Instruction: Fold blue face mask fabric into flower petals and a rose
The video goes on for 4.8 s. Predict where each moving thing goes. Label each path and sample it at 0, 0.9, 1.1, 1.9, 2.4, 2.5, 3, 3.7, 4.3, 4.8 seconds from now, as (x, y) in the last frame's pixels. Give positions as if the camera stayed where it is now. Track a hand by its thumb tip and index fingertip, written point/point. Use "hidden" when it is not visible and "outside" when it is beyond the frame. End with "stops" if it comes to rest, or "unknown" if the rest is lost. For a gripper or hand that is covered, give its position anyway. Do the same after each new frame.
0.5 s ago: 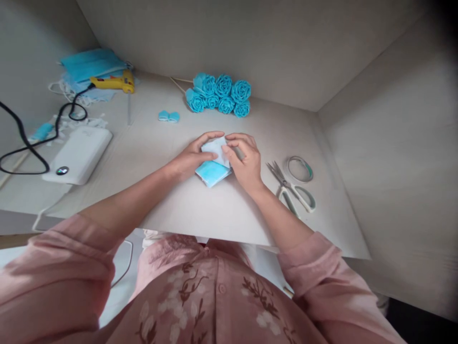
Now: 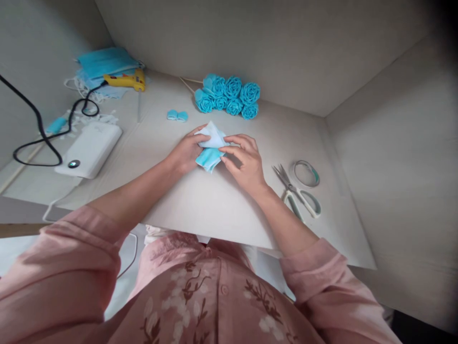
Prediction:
stack of cut mask fabric squares: (211, 148) (212, 148) (214, 151) (217, 157) (212, 152) (211, 151) (212, 152) (220, 160) (212, 146) (212, 146)
left hand: (212, 138)/(214, 126) (214, 140)/(215, 128) (217, 143)/(217, 130) (219, 150)/(223, 133) (213, 143)/(217, 130) (212, 142)/(215, 129) (214, 142)/(216, 130) (223, 137)/(228, 134) (212, 138)/(214, 123) (211, 138)/(215, 126)
right hand: (222, 156)/(217, 152) (219, 158)/(217, 156) (220, 156)/(221, 158) (233, 147)/(231, 147) (217, 162)/(217, 163) (218, 161)/(217, 161) (217, 161)/(216, 163) (224, 154)/(226, 159) (226, 152)/(222, 148) (226, 153)/(220, 149)

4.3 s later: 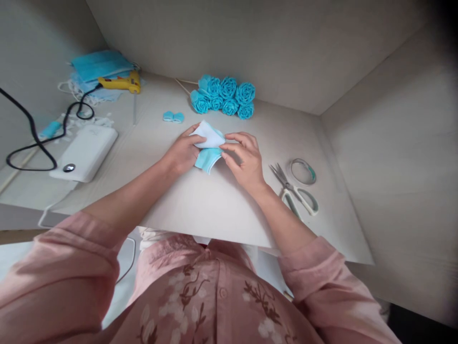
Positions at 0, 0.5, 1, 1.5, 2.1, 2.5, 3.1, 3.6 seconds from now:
stack of cut mask fabric squares: (208, 146) (208, 146) (209, 147) (215, 153) (213, 153) (208, 145) (217, 144) (216, 143)
left hand: (208, 139)/(211, 123) (207, 139)/(211, 127) (208, 140)/(210, 125) (215, 147)/(217, 130) (215, 144)/(217, 128) (207, 134)/(207, 121) (215, 131)/(220, 131) (220, 147)/(215, 120)
right hand: (222, 152)/(219, 148) (223, 153)/(217, 150) (221, 156)/(215, 151) (218, 156)/(220, 159) (231, 148)/(227, 144) (223, 155)/(218, 136) (225, 150)/(228, 153) (225, 150)/(231, 129)

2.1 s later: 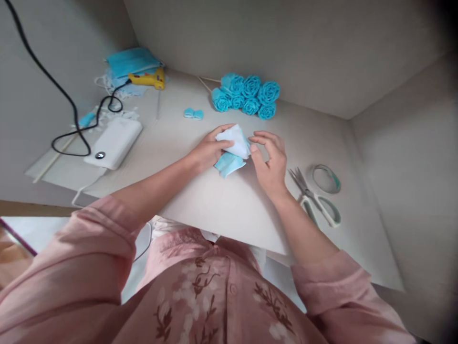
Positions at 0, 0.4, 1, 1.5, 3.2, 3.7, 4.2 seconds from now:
stack of cut mask fabric squares: (232, 151) (227, 143) (238, 143) (238, 141) (229, 158) (229, 159) (234, 162)
wooden stick with blue bud: hidden hidden hidden hidden (55, 118) outside (208, 158)
left hand: (235, 143)/(237, 126) (227, 132)/(227, 119) (236, 129)/(241, 130) (240, 145)/(236, 118) (62, 138)/(53, 134) outside (188, 167)/(187, 167)
right hand: (251, 147)/(247, 143) (241, 154)/(239, 134) (245, 149)/(247, 153) (245, 149)/(253, 128) (236, 158)/(238, 161) (236, 158)/(238, 161) (235, 159)/(231, 143)

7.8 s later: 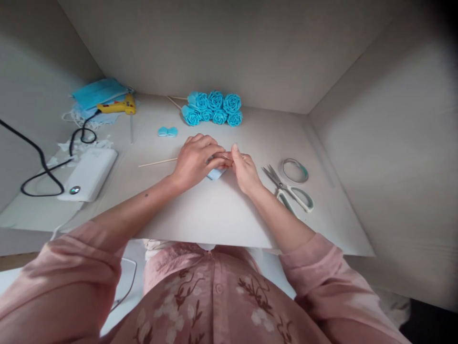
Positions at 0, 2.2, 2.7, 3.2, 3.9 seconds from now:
stack of cut mask fabric squares: (215, 173) (209, 168) (210, 167) (226, 163) (227, 161)
right hand: (236, 142)/(213, 157) (217, 167)/(216, 162) (217, 165)/(219, 164) (233, 154)/(228, 150) (239, 145)/(233, 143)

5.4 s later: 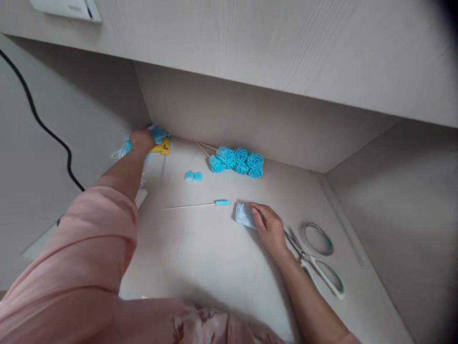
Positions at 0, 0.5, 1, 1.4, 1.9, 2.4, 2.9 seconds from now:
pale blue mask layer: hidden hidden (171, 121) (232, 212) (247, 222) (257, 292) (257, 292)
right hand: (253, 209)/(246, 206) (252, 210)/(246, 207) (257, 208)/(251, 201) (258, 216)/(242, 199) (271, 228)/(264, 215) (264, 250)/(258, 233) (259, 231)/(251, 223)

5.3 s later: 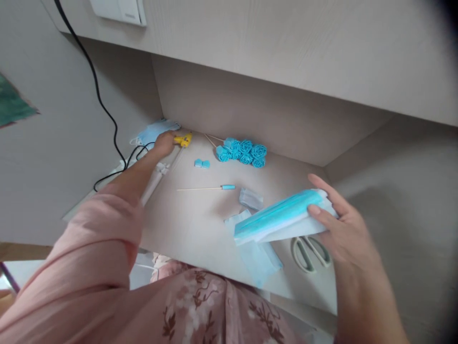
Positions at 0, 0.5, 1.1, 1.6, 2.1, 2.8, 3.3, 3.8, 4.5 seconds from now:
white mask layer: (297, 227) (268, 214) (271, 219) (292, 241) (287, 231) (255, 193) (245, 191) stops
stack of blue face masks: (279, 214) (249, 208) (234, 205) (171, 141) (160, 134) stops
left hand: (182, 142)/(182, 141) (230, 167)/(232, 162) (246, 196)/(241, 184) (183, 131)/(175, 113) (202, 122)/(192, 110) (257, 185)/(254, 182) (240, 177)/(235, 177) (240, 178)/(234, 178) (237, 176)/(231, 181)
right hand: (304, 201)/(308, 178) (272, 197)/(273, 167) (282, 208)/(283, 181) (309, 223)/(306, 204) (302, 211)/(302, 197) (283, 186)/(262, 184) (260, 194)/(258, 198) (255, 203)/(248, 201) (258, 199)/(255, 204)

